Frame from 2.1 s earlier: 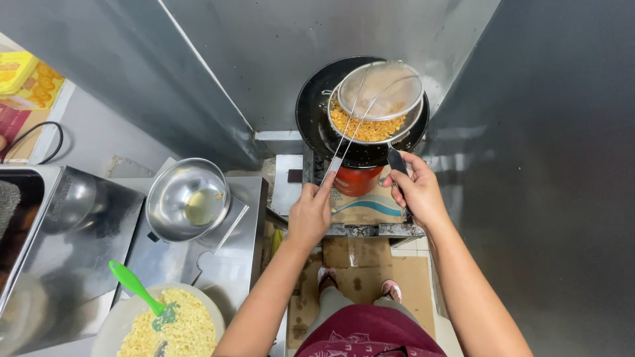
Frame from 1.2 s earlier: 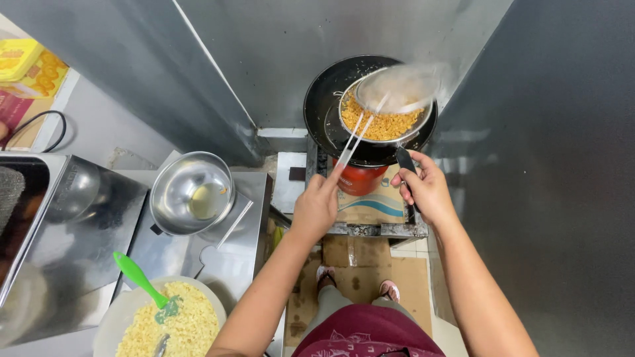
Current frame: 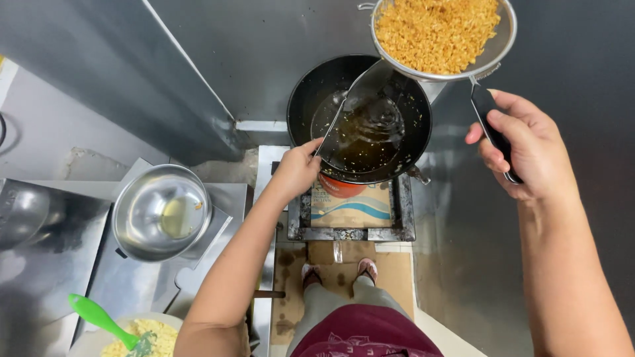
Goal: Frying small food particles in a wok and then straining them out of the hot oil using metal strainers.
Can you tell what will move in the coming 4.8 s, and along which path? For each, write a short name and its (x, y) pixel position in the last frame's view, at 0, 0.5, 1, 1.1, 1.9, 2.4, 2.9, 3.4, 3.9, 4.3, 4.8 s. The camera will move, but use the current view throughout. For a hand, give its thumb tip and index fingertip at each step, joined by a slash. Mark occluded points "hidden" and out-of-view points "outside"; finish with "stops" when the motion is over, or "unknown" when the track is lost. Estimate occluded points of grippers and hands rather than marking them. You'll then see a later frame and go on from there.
large black-handled mesh strainer with fried bits: (443, 32) (429, 44) (412, 65) (412, 67) (412, 76) (413, 75) (417, 78) (415, 80) (414, 77) (422, 68) (422, 76)
small steel fine-mesh skimmer with wire handle: (366, 85) (380, 137) (359, 145) (361, 152) (353, 147) (353, 147) (346, 134) (336, 112) (328, 109) (332, 70) (359, 119)
left hand: (316, 158)/(322, 139) (294, 185)/(315, 166) (237, 190)/(267, 172) (238, 190)/(266, 173) (243, 143)/(272, 156) (248, 122)/(283, 132) (233, 105)/(272, 111) (228, 88)/(269, 84) (245, 86)/(272, 94) (232, 130)/(268, 97) (298, 171)/(303, 157)
right hand: (491, 114)/(476, 98) (478, 120)/(465, 102) (461, 135)/(451, 116) (462, 136)/(452, 118) (458, 148)/(449, 129) (457, 151)/(448, 132) (457, 157)/(449, 137) (458, 160)/(447, 141) (457, 159)/(448, 141) (462, 154)/(455, 133) (464, 164)/(455, 142)

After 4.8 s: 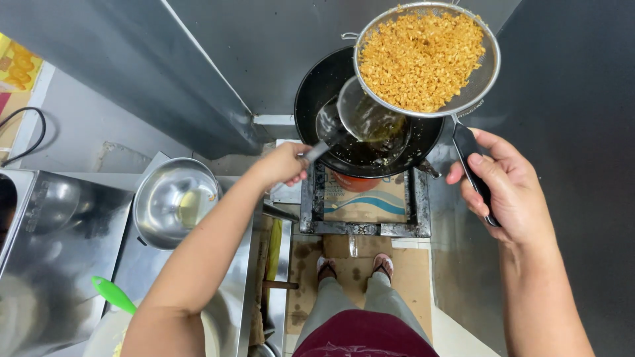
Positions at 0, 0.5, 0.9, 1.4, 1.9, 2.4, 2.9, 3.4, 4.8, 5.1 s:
large black-handled mesh strainer with fried bits: (427, 62) (430, 62) (422, 66) (427, 71) (431, 71) (416, 65) (420, 57) (427, 60) (421, 83) (425, 96)
small steel fine-mesh skimmer with wire handle: (368, 110) (381, 113) (333, 55) (338, 126) (385, 134) (342, 72) (339, 87) (385, 117) (364, 128) (340, 99)
left hand: (305, 164)/(312, 150) (310, 162)/(316, 142) (239, 117)/(275, 84) (244, 131)/(274, 124) (306, 169)/(318, 157) (268, 161)/(287, 124) (277, 167)/(294, 137) (319, 179)/(327, 162) (285, 173)/(291, 158) (274, 189)/(276, 171)
right hand: (472, 156)/(463, 133) (473, 155)/(463, 133) (467, 158)/(457, 137) (473, 162)/(463, 140) (478, 165)/(469, 142) (469, 154)/(459, 130) (473, 143)/(465, 120) (478, 150)/(471, 127) (461, 176)/(454, 154) (451, 184)/(453, 161)

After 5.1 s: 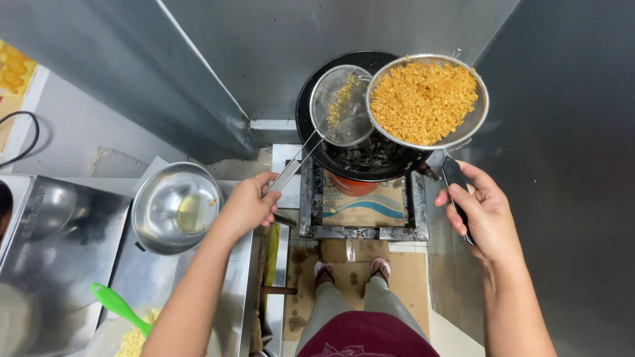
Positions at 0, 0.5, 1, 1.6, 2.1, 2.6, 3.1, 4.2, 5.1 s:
large black-handled mesh strainer with fried bits: (428, 103) (405, 121) (382, 137) (371, 131) (412, 86) (443, 61) (440, 68) (433, 81) (447, 54)
small steel fine-mesh skimmer with wire handle: (343, 105) (360, 70) (395, 99) (399, 94) (311, 35) (398, 123) (392, 122) (379, 137) (368, 79)
left hand: (277, 194)/(278, 176) (293, 204)/(296, 182) (320, 214)/(327, 195) (321, 207)/(328, 187) (284, 177)/(279, 149) (347, 208)/(355, 185) (340, 207)/(354, 185) (313, 221)/(327, 194) (325, 174)/(331, 146)
right hand: (454, 188)/(455, 166) (421, 196)/(424, 175) (402, 196)/(405, 176) (399, 191)/(402, 171) (437, 168)/(438, 145) (483, 151)/(480, 125) (483, 161)/(482, 132) (479, 176)/(476, 146) (496, 149)/(494, 122)

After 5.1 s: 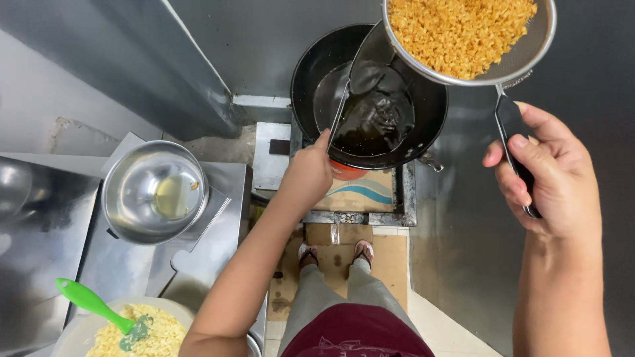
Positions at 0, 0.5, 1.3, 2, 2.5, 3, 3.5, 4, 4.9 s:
large black-handled mesh strainer with fried bits: (469, 32) (476, 31) (467, 32) (465, 45) (466, 47) (449, 51) (445, 58) (449, 59) (460, 36)
small steel fine-mesh skimmer with wire handle: (370, 58) (402, 80) (342, 39) (345, 103) (393, 111) (351, 52) (331, 75) (370, 126) (340, 35)
left hand: (320, 160)/(327, 130) (326, 178)/(344, 143) (262, 140)/(280, 105) (270, 161)/(283, 145) (316, 168)/(327, 156) (283, 135)/(288, 107) (235, 119)/(261, 120) (277, 149)/(289, 139) (271, 135)/(278, 104)
right hand: (514, 141)/(513, 111) (521, 147)/(516, 116) (510, 150)/(511, 119) (508, 157)/(501, 127) (510, 162)/(500, 132) (495, 158)/(485, 129) (492, 163)/(481, 134) (499, 167)/(487, 139) (509, 147)/(499, 116)

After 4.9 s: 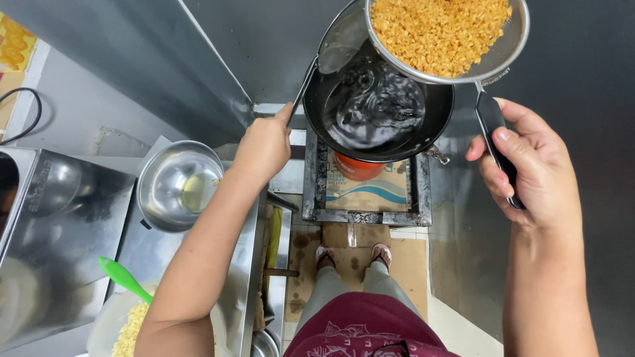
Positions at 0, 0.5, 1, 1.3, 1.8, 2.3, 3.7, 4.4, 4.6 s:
large black-handled mesh strainer with fried bits: (446, 32) (454, 36) (468, 39) (466, 40) (463, 40) (451, 39) (440, 46) stops
small steel fine-mesh skimmer with wire handle: (344, 39) (352, 66) (397, 88) (405, 89) (381, 74) (363, 92) (354, 92) (354, 82) (385, 108)
left hand: (282, 132)/(289, 103) (314, 143)/(319, 126) (356, 164)/(360, 148) (361, 166)/(361, 147) (349, 148)/(343, 130) (324, 159)/(329, 144) (274, 136)/(291, 121) (299, 152)/(305, 131) (325, 167)/(329, 151)
right hand: (497, 132)/(489, 104) (504, 140)/(494, 112) (517, 147)/(507, 117) (519, 148)/(506, 118) (515, 150)/(502, 120) (505, 147)/(494, 118) (494, 144)/(480, 119) stops

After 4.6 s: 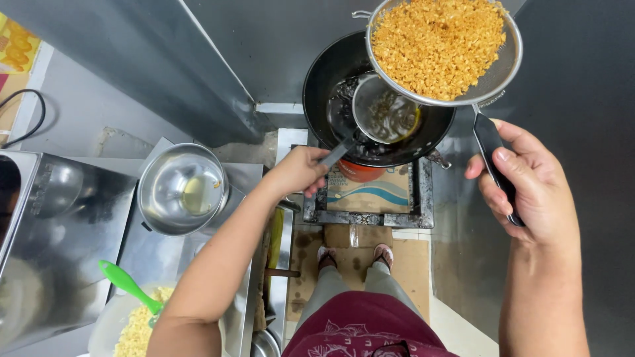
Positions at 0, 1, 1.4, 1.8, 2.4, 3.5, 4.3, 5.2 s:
small steel fine-mesh skimmer with wire handle: (386, 110) (338, 54) (344, 115) (391, 121) (333, 67) (404, 99) (342, 105) (369, 58)
left hand: (325, 169)/(330, 153) (261, 131)/(283, 105) (273, 153)/(286, 136) (319, 167)/(325, 152) (250, 116)/(265, 118) (339, 162)/(348, 144) (263, 157)/(282, 141) (324, 159)/(327, 134)

